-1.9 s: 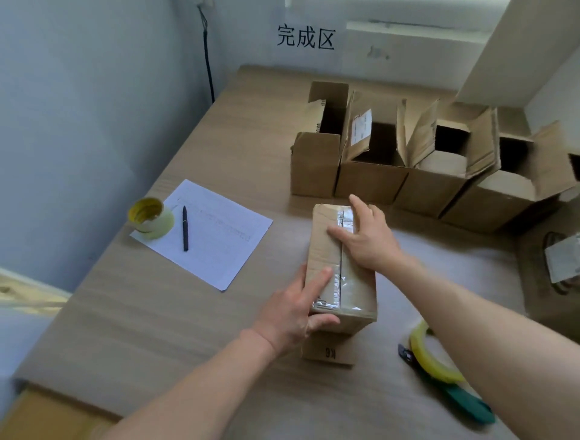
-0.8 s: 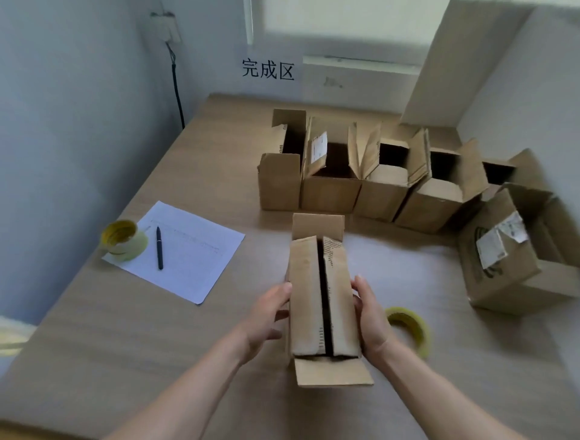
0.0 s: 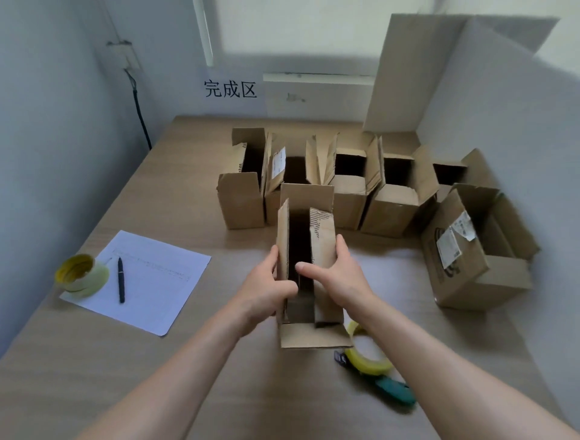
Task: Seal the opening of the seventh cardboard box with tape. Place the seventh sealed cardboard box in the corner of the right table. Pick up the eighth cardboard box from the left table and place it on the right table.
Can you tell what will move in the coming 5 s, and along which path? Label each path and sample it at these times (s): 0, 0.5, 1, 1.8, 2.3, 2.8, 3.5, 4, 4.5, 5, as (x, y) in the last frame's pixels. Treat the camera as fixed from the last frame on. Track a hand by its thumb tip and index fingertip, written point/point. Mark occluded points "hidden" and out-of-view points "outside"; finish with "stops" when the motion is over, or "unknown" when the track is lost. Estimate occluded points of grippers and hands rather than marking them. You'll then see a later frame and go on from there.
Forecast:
tall narrow cardboard box: (308, 268) (421, 237) (440, 221) (421, 243) hidden hidden hidden hidden hidden hidden
left hand: (293, 295)/(288, 246) (385, 249)/(390, 243) (412, 229)/(403, 211) (248, 272)/(235, 271) outside unknown
right hand: (294, 267)/(322, 240) (433, 233)/(437, 237) (449, 212)/(451, 190) (278, 251)/(277, 231) outside unknown

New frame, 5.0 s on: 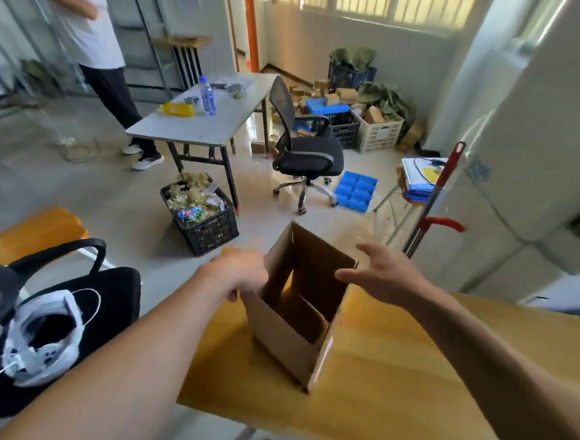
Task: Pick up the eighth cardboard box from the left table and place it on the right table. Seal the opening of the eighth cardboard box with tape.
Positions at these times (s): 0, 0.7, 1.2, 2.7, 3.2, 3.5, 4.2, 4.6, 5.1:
cardboard box with red print and barcode labels: (297, 304) (306, 300) (307, 307) (330, 346) (324, 351) (311, 350) (318, 373) (526, 417) outside
left hand: (256, 274)/(252, 281) (266, 264)/(279, 259) (276, 270)/(290, 264) (318, 307)/(325, 282) (295, 326)/(311, 272) (311, 351)/(326, 297) (305, 328)/(277, 319) (533, 408)/(505, 341) outside
right hand: (333, 268)/(352, 243) (360, 257)/(362, 266) (359, 255)/(356, 253) (368, 305)/(376, 350) (353, 345)/(381, 328) (338, 314)/(354, 302) (347, 345)/(363, 372) outside outside

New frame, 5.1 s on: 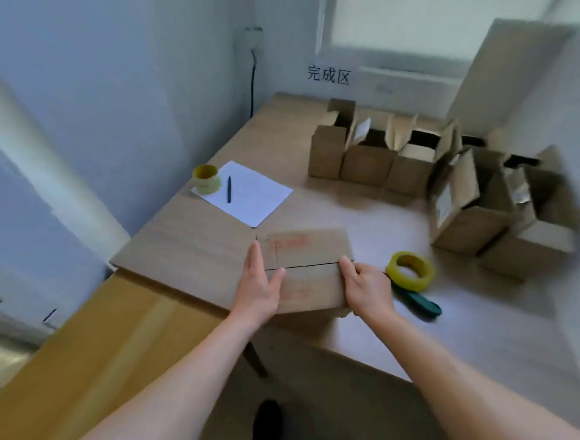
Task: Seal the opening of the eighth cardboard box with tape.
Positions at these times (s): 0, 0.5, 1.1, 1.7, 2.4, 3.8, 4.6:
cardboard box with red print and barcode labels: (304, 272) (329, 241) (331, 245) (330, 248) (330, 248) (330, 248) (333, 242)
yellow tape roll: (410, 270) (410, 270) (410, 251) (353, 220) (345, 222) (345, 216) (390, 230)
left hand: (281, 266)/(252, 239) (339, 241)/(334, 232) (340, 239)/(339, 232) (335, 209)/(343, 202) (335, 207)/(332, 207) (288, 227)/(291, 233) (307, 217)/(312, 208)
right hand: (344, 254)/(345, 284) (361, 230)/(359, 253) (415, 254)/(416, 261) (356, 208)/(345, 210) (347, 211)/(348, 221) (356, 221)/(351, 199) (385, 214)/(401, 226)

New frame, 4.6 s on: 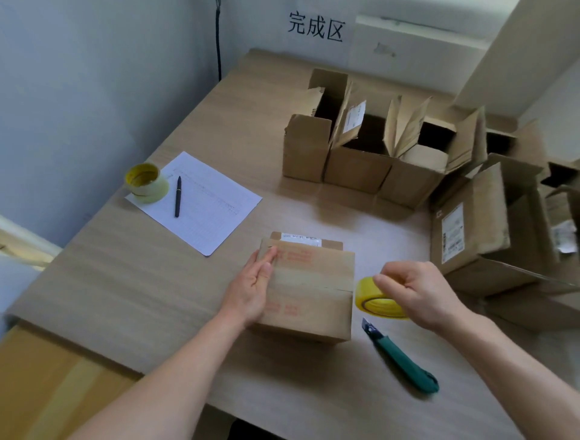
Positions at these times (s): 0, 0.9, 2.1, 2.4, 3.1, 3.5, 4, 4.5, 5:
cardboard box with red print and barcode labels: (304, 289) (305, 288) (311, 260) (308, 261) (309, 258) stops
yellow tape roll: (381, 298) (356, 315) (356, 315) (311, 326) (303, 342) (305, 339) (306, 339) (302, 348) (323, 352)
green utility knife: (401, 357) (401, 357) (401, 357) (401, 357) (401, 357) (389, 352) (351, 324) (395, 340) (414, 358)
left hand: (268, 262)/(276, 245) (299, 292)/(281, 249) (282, 293)/(288, 286) (323, 333)/(294, 300) (310, 309)/(310, 311) (305, 309)/(306, 310) (305, 305)/(306, 313) (303, 309)/(300, 316) (320, 330)/(330, 329)
right hand: (375, 275)/(397, 294) (355, 289)/(331, 255) (318, 275)/(309, 261) (319, 274)/(311, 258) (320, 281)/(309, 255) (394, 374)/(392, 346) (356, 334)/(342, 310) (399, 356)/(398, 327) (311, 348)/(312, 317)

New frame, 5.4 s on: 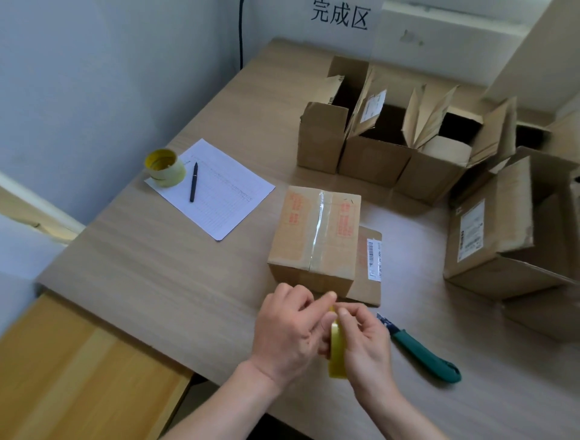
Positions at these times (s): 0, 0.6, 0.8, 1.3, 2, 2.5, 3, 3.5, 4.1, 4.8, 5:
cardboard box with red print and barcode labels: (317, 239) (325, 240) (325, 239) (319, 232) (319, 232) (319, 232) (319, 232) (319, 232) (321, 227) (308, 243) (311, 242)
yellow tape roll: (337, 345) (385, 302) (378, 271) (327, 364) (330, 354) (358, 277) (368, 274) (361, 265) (364, 260) (345, 294) (351, 299)
left hand: (333, 306)/(333, 294) (318, 283)/(325, 240) (317, 281)/(322, 226) (316, 327)/(313, 331) (307, 317)/(313, 313) (268, 259)/(273, 257) (261, 251)/(265, 249) (263, 245)/(266, 245) (302, 243)/(306, 223) (337, 257)/(303, 232) (336, 258)/(317, 228)
right hand: (336, 310)/(330, 312) (394, 275)/(383, 278) (373, 262)/(366, 264) (324, 332)/(301, 339) (318, 345)/(324, 282) (340, 285)/(353, 256) (355, 278)/(358, 246) (349, 266)/(347, 242) (346, 270)/(348, 245) (334, 304)/(332, 274) (342, 316)/(347, 266)

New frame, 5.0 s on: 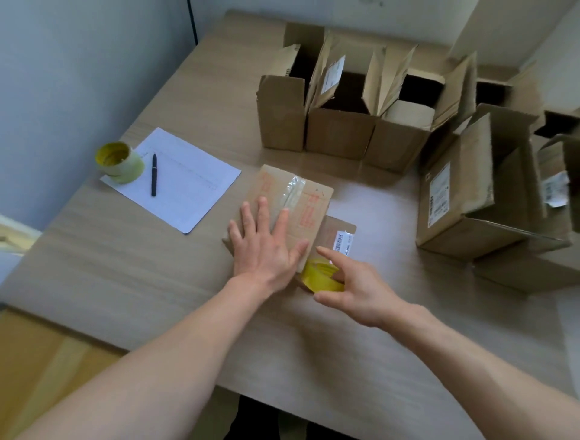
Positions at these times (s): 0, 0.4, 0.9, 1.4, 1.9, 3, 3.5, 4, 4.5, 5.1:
cardboard box with red print and barcode labels: (281, 225) (274, 231) (252, 282) (249, 281) (253, 279) (263, 287) (260, 286) (262, 286) (246, 301) (244, 297)
yellow tape roll: (322, 278) (334, 270) (330, 254) (319, 221) (324, 221) (339, 225) (341, 229) (333, 239) (331, 210) (339, 232)
green utility knife: (390, 319) (390, 319) (390, 319) (390, 319) (390, 319) (362, 276) (384, 266) stops
left hand: (304, 238)/(283, 210) (313, 251)/(327, 231) (298, 262)/(288, 270) (327, 256)/(311, 245) (320, 251)/(312, 245) (320, 251)/(322, 241) (319, 248)/(324, 239) (312, 239)/(318, 216) (317, 273)/(296, 263) (311, 259)/(299, 266)
right hand: (313, 296)/(316, 245) (326, 285)/(325, 250) (339, 271)/(333, 263) (324, 245)/(325, 242) (325, 242)/(326, 237) (351, 294)/(344, 280) (350, 270)/(358, 238) (339, 257)/(313, 243) (317, 232)/(320, 237) (337, 238)/(327, 231)

